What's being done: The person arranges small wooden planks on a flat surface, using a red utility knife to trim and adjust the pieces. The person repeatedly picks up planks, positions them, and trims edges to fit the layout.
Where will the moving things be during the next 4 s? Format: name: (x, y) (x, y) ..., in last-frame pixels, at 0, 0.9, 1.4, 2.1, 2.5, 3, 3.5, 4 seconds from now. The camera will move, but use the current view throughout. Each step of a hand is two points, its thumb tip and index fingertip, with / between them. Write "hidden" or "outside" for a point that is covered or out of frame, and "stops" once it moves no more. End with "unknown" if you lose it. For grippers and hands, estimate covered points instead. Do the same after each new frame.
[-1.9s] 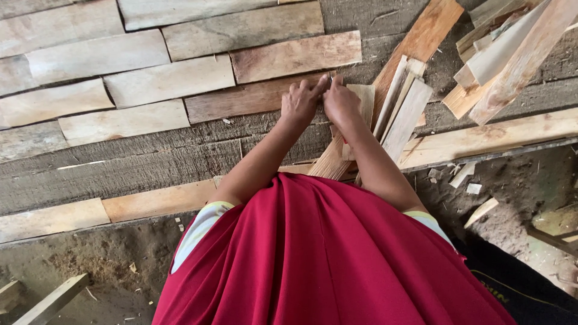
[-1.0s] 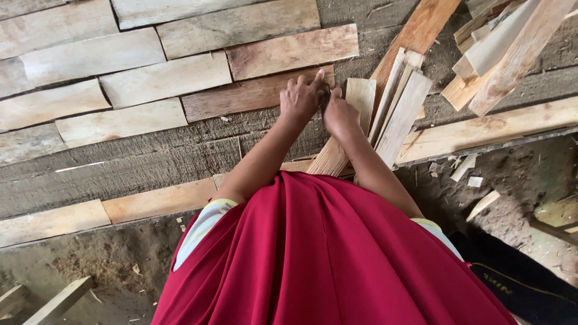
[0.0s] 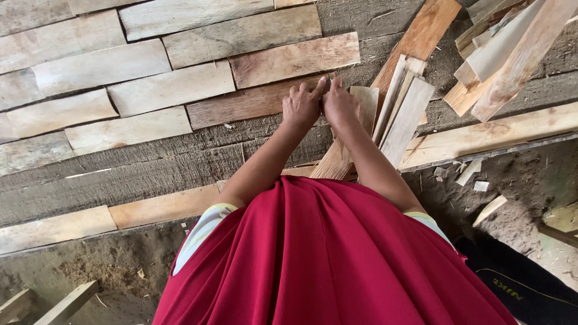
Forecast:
right hand: (327, 96)/(335, 87) (333, 117)/(340, 106) (326, 95)/(335, 86) (328, 103)/(333, 94) (336, 123)/(339, 107) (327, 95)/(335, 89) (328, 96)/(336, 88) (326, 107)/(331, 101)

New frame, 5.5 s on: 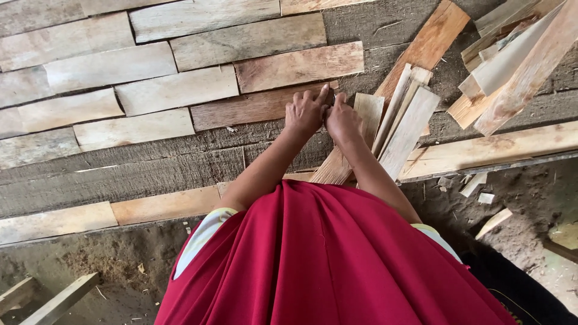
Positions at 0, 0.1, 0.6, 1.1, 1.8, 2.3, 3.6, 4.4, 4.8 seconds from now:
reddish-brown wooden plank: (265, 107) (265, 106) (264, 106) (264, 106) (266, 106) (265, 106) (268, 109) (282, 116) (274, 137)
red utility knife: (340, 119) (341, 119) (341, 126) (342, 129) (343, 128) (344, 138) (393, 117) stops
left hand: (326, 109)/(327, 90) (327, 107)/(328, 88) (326, 106)/(327, 87) (315, 116)/(326, 100) (317, 121)/(327, 99) (320, 124)/(327, 97) (306, 120)/(311, 95) (310, 121)/(315, 88) (310, 138)/(309, 104)
right hand: (330, 111)/(339, 100) (335, 112)/(340, 102) (332, 117)/(336, 105) (333, 116)/(337, 108) (332, 115)/(337, 110) (336, 125)/(343, 115) (331, 101)/(340, 96) (353, 95)/(361, 91) (342, 105)/(341, 110)

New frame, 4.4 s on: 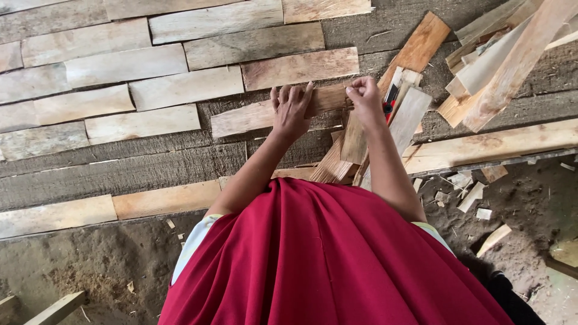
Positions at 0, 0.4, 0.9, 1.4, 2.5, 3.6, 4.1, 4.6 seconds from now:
reddish-brown wooden plank: (282, 110) (274, 125) (237, 140) (235, 142) (274, 146) (263, 143) (257, 140) (257, 141)
red utility knife: (390, 105) (390, 105) (390, 105) (390, 105) (386, 109) (344, 142) (337, 142) (337, 142)
left hand: (308, 117)/(312, 84) (308, 129)/(307, 94) (269, 136)/(272, 104) (266, 140)/(265, 107) (319, 153)/(313, 115) (306, 135)/(285, 100) (300, 133)/(281, 98) (299, 136)/(281, 100)
right hand: (347, 89)/(354, 85) (337, 90)/(336, 99) (324, 133)/(326, 138) (304, 111)/(302, 120) (375, 129)/(392, 112) (342, 117)/(335, 117) (327, 115)/(325, 106) (324, 116)/(323, 109)

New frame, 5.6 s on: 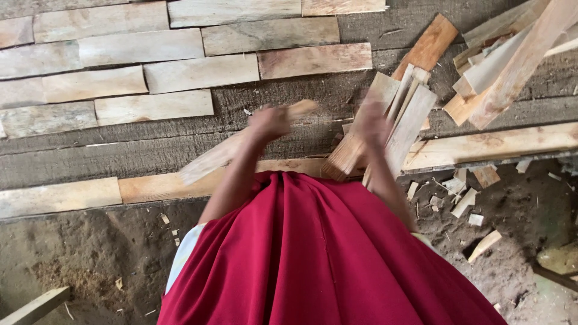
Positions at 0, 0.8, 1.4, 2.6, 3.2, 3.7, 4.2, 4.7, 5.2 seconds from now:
reddish-brown wooden plank: (248, 142) (280, 98) (279, 94) stops
red utility knife: hidden (358, 112) (355, 101) (353, 99) (352, 96) (351, 93) (351, 111) (329, 132) (349, 99)
left hand: (290, 123)/(288, 111) (287, 119)/(287, 88) (275, 110)/(273, 86) (275, 109)/(272, 87) (274, 109)/(274, 87) (275, 109)/(274, 90) (293, 129)/(303, 115) (285, 144)/(280, 134) (259, 123)/(247, 103)
right hand: (362, 101)/(363, 87) (339, 95)/(345, 85) (337, 87)/(345, 77) (338, 85)/(347, 79) (335, 89)/(344, 79) (335, 89)/(345, 79) (337, 112)/(344, 105) (318, 133)/(319, 127) (335, 94)/(346, 84)

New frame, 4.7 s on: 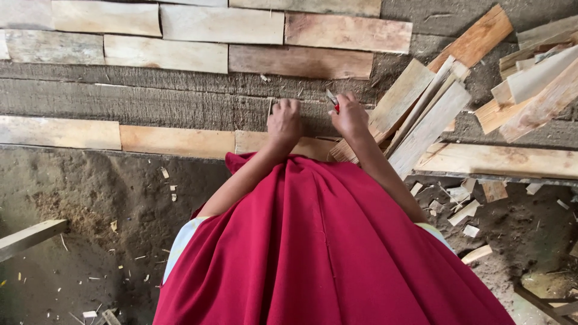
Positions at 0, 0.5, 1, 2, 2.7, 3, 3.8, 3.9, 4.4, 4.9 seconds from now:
red utility knife: (344, 116) (374, 83) (351, 85) (370, 83) (371, 81) (371, 82) (371, 66) (364, 58) (357, 35) (366, 51)
left hand: (296, 120)/(293, 108) (272, 92)/(263, 67) (276, 84)/(276, 64) (275, 83)/(273, 58) (276, 73)/(264, 47) (277, 74)/(265, 46) (276, 73)/(267, 50) (274, 64)/(268, 48) (272, 35)/(263, 9) (286, 39)/(287, 19)
right hand: (332, 114)/(336, 108) (359, 74)/(373, 65) (330, 73)/(336, 70) (352, 70)/(375, 59) (353, 70)/(374, 59) (354, 69)/(374, 59) (359, 58)/(375, 47) (351, 51)/(365, 36) (328, 33)/(343, 13) (346, 34)/(348, 29)

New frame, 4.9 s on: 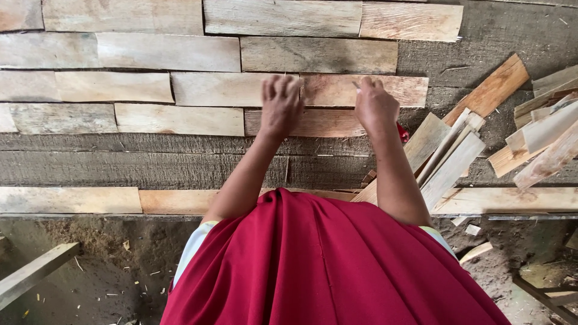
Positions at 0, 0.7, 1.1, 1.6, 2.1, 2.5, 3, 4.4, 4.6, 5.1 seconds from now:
red utility knife: (383, 114) (388, 115) (389, 114) (379, 109) (368, 102) (366, 100) (365, 102) (328, 96) stops
left hand: (300, 100)/(301, 82) (312, 104)/(314, 84) (316, 104)/(314, 84) (305, 99)/(304, 81) (308, 100)/(300, 77) (307, 102)/(301, 76) (306, 103)/(301, 75) (278, 94)/(272, 76) stops
right hand: (362, 97)/(363, 90) (365, 97)/(366, 92) (365, 97)/(367, 90) (347, 102)/(354, 87) (335, 104)/(342, 81) (334, 105)/(342, 81) (335, 110)/(341, 83) (298, 103)/(296, 79) stops

